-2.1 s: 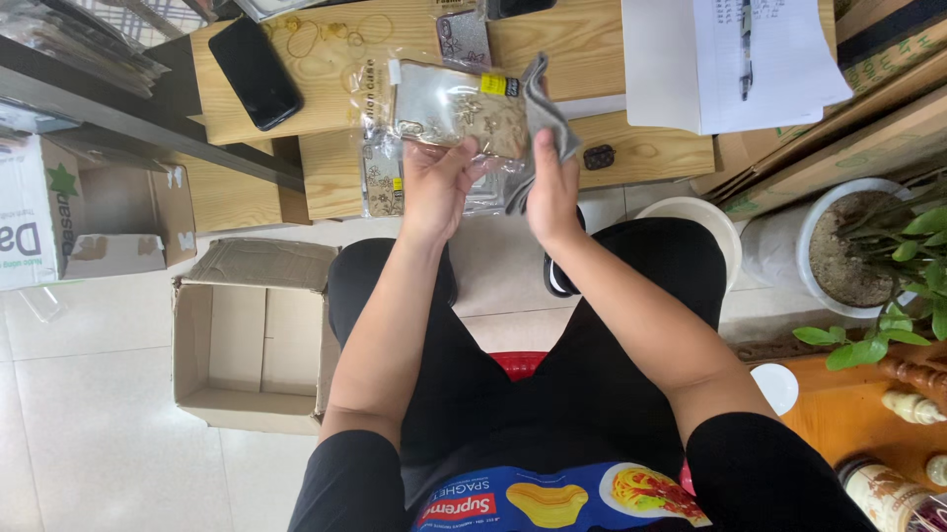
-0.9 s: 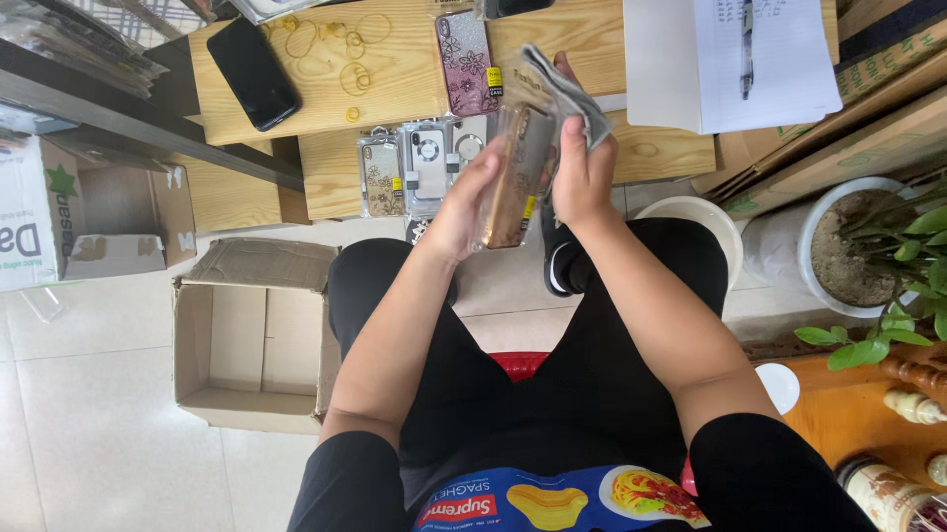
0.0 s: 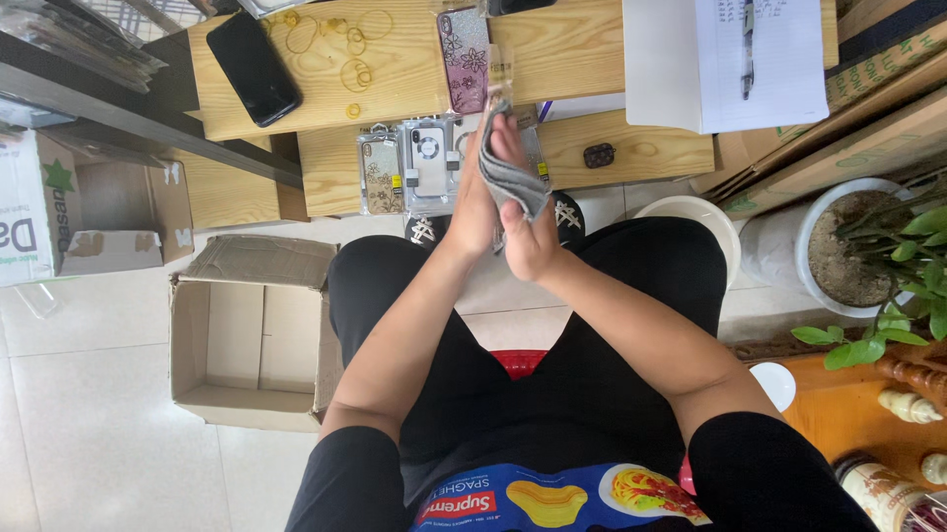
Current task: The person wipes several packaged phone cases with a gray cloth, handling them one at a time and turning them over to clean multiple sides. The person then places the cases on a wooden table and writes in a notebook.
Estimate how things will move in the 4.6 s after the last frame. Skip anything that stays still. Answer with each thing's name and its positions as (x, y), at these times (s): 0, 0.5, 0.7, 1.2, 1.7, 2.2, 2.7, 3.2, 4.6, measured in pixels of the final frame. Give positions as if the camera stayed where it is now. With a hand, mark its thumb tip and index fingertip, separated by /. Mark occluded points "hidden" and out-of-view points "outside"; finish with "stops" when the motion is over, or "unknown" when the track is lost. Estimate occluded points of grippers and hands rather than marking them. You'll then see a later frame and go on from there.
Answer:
gray cloth: (511, 170) (534, 145) (478, 223) (512, 174) (535, 120) (472, 209) (515, 151) (501, 161) (509, 172)
packaged gold floral phone case: (496, 100) (503, 186) (450, 122) (501, 94) (516, 182) (465, 122) (526, 92) (501, 102) (415, 94)
left hand: (481, 152)/(499, 115) (493, 147)/(527, 119) (425, 118)/(465, 117) (500, 155)/(496, 101) (526, 178)/(505, 113) (401, 122)/(423, 75) (456, 153)/(521, 129) (414, 137)/(463, 87) (439, 124)/(448, 126)
right hand: (513, 208)/(495, 140) (542, 182)/(510, 120) (475, 264)/(454, 207) (513, 215)/(491, 151) (547, 152)/(534, 90) (462, 260)/(438, 211) (493, 200)/(484, 131) (482, 213)/(455, 166) (519, 179)/(493, 179)

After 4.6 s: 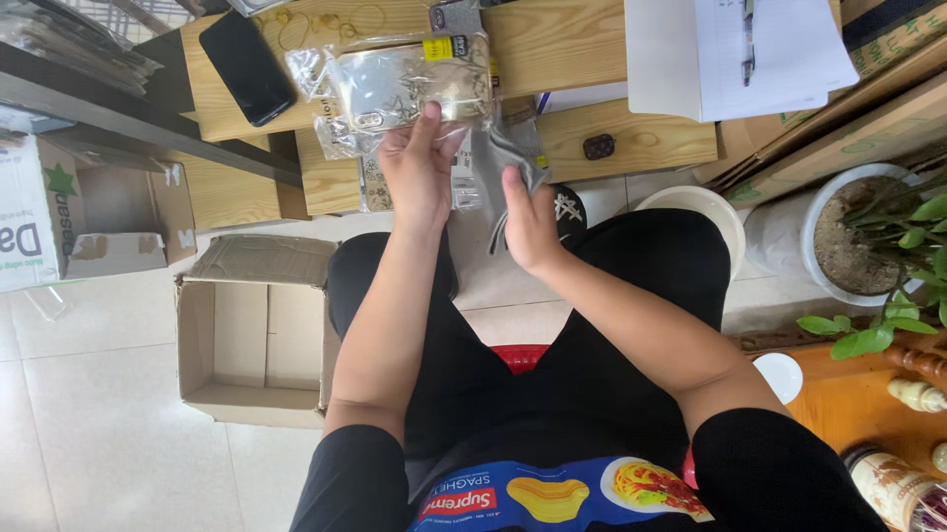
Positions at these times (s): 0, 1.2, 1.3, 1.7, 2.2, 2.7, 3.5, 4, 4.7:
gray cloth: (503, 166) (572, 110) (543, 136) (468, 177) (544, 102) (462, 207) (560, 96) (488, 197) (566, 97)
packaged gold floral phone case: (407, 89) (477, 106) (475, 91) (445, 102) (526, 186) (448, 110) (530, 177) (397, 107) (499, 150)
left hand: (432, 119)/(442, 120) (494, 141)/(471, 134) (456, 126)/(455, 131) (387, 118)/(471, 114) (533, 195)/(523, 130) (403, 120)/(419, 74) (536, 187)/(534, 129) (372, 124)/(370, 91) (482, 160)/(486, 117)
right hand: (513, 173)/(487, 173) (544, 118)/(556, 100) (513, 156)/(520, 131) (437, 269)/(409, 214) (554, 120)/(537, 64) (455, 267)/(430, 209) (578, 112)/(549, 70) (480, 217)/(471, 165) (573, 102)/(551, 72)

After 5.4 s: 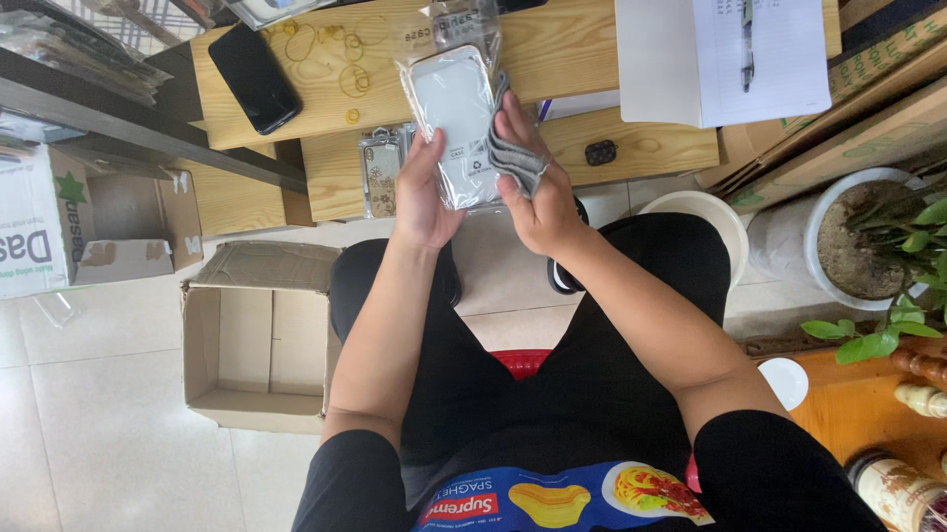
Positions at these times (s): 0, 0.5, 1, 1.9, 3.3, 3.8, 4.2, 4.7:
gray cloth: (512, 151) (566, 96) (485, 165) (508, 135) (508, 129) (564, 106) (506, 142) (553, 137)
packaged gold floral phone case: (454, 121) (500, 140) (458, 92) (490, 196) (489, 188) (505, 196) (503, 233) (472, 182)
left hand: (443, 138)/(456, 110) (481, 155)/(490, 138) (411, 126)/(455, 98) (497, 166)/(501, 148) (504, 203)/(512, 128) (501, 204)/(517, 132) (496, 208)/(501, 149) (456, 165)/(455, 123)
right hand: (503, 180)/(502, 125) (591, 101)/(560, 89) (448, 233)/(431, 174) (520, 169)/(487, 139) (503, 161)/(496, 111) (562, 125)/(551, 98) (505, 198)/(475, 160) (587, 120)/(582, 144)

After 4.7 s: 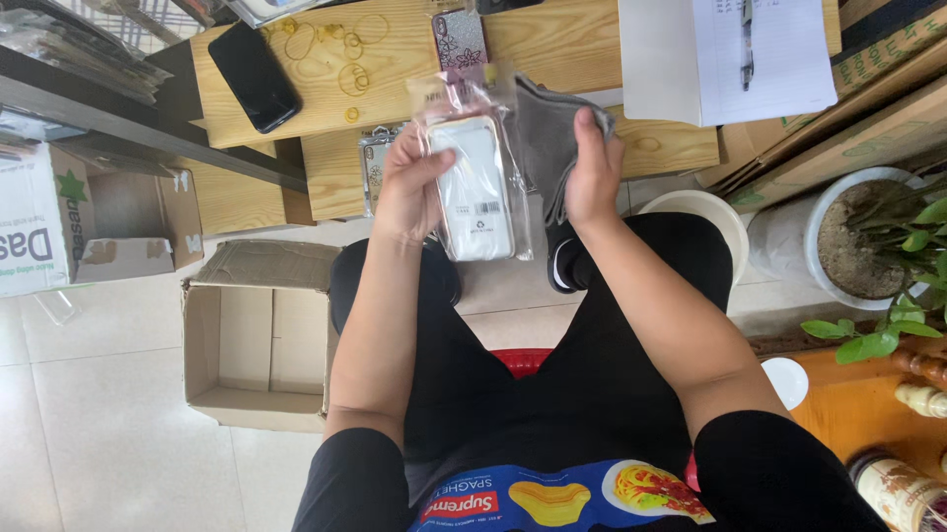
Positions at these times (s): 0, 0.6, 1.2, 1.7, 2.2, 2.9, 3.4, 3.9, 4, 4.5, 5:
gray cloth: (553, 136) (492, 178) (549, 111) (535, 142) (501, 153) (579, 89) (479, 159) (557, 90) (566, 76) (480, 177) (523, 112)
packaged gold floral phone case: (472, 180) (438, 135) (482, 155) (450, 107) (430, 96) (508, 138) (465, 88) (531, 172) (537, 168) (461, 96) (513, 187)
left hand: (456, 163)/(456, 121) (407, 110)/(427, 107) (451, 128)/(464, 121) (454, 139)/(429, 94) (472, 147)/(452, 106) (520, 196)/(528, 161) (432, 130)/(480, 119) (531, 179)/(537, 141) (528, 178)/(543, 137) (418, 127)/(435, 80) (508, 164)/(518, 125)
right hand: (587, 119)/(583, 143) (480, 196)/(473, 148) (575, 100)/(545, 106) (534, 145)/(517, 165) (491, 181)/(488, 131) (576, 97)/(560, 66) (449, 215)/(437, 158) (553, 114)/(551, 56) (579, 91)/(574, 52) (455, 234)/(440, 174) (518, 146)/(510, 87)

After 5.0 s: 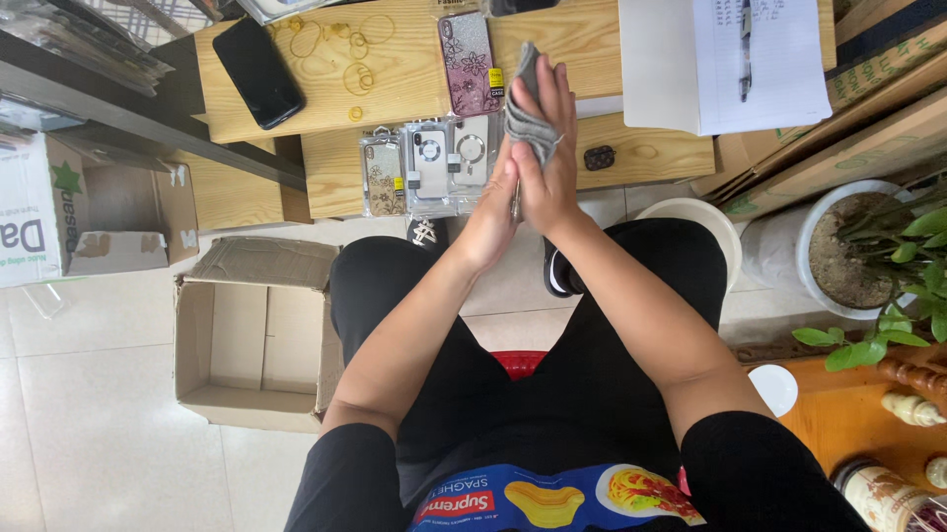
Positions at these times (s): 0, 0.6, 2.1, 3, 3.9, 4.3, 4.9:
gray cloth: (530, 115) (576, 91) (499, 169) (538, 125) (483, 174) (540, 107) (535, 158)
packaged gold floral phone case: (516, 189) (530, 152) (411, 106) (484, 126) (448, 102) (510, 185) (469, 152)
left hand: (512, 166)/(522, 128) (510, 182)/(513, 124) (454, 127)/(457, 130) (509, 162)/(510, 151) (401, 113)/(484, 104) (515, 158)/(538, 134) (455, 122)/(477, 133)
right hand: (524, 148)/(517, 90) (614, 84)/(579, 78) (498, 190)/(500, 142) (538, 151)/(521, 103) (452, 237)/(434, 176) (536, 135)/(534, 78) (555, 169)/(523, 132)

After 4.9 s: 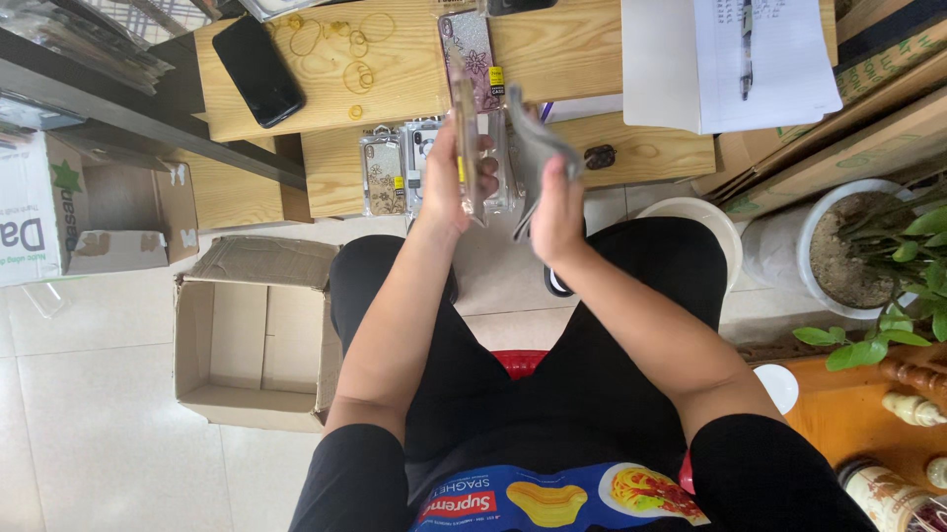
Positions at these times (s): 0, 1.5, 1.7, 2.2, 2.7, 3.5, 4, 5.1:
gray cloth: (536, 155) (530, 121) (508, 157) (556, 139) (550, 138) (602, 115) (653, 192) (632, 329)
packaged gold floral phone case: (469, 148) (477, 129) (439, 109) (451, 85) (470, 23) (482, 67) stops
packaged dark gray floral phone case: (528, 151) (528, 151) (528, 151) (528, 151) (528, 151) (528, 151) (528, 151) (530, 293)
left hand: (456, 120)/(478, 130) (462, 128)/(473, 120) (421, 110)/(431, 97) (432, 117)/(424, 101) (444, 69)/(435, 20) (573, 218)/(575, 219) (513, 203)/(510, 214) (521, 340)/(515, 316)
right hand: (556, 167)/(524, 129) (526, 147)/(512, 103) (508, 175)/(488, 138) (593, 99)/(602, 143) (586, 103)/(600, 151) (667, 82)/(664, 95) (751, 176)/(709, 130) (684, 304)/(656, 297)

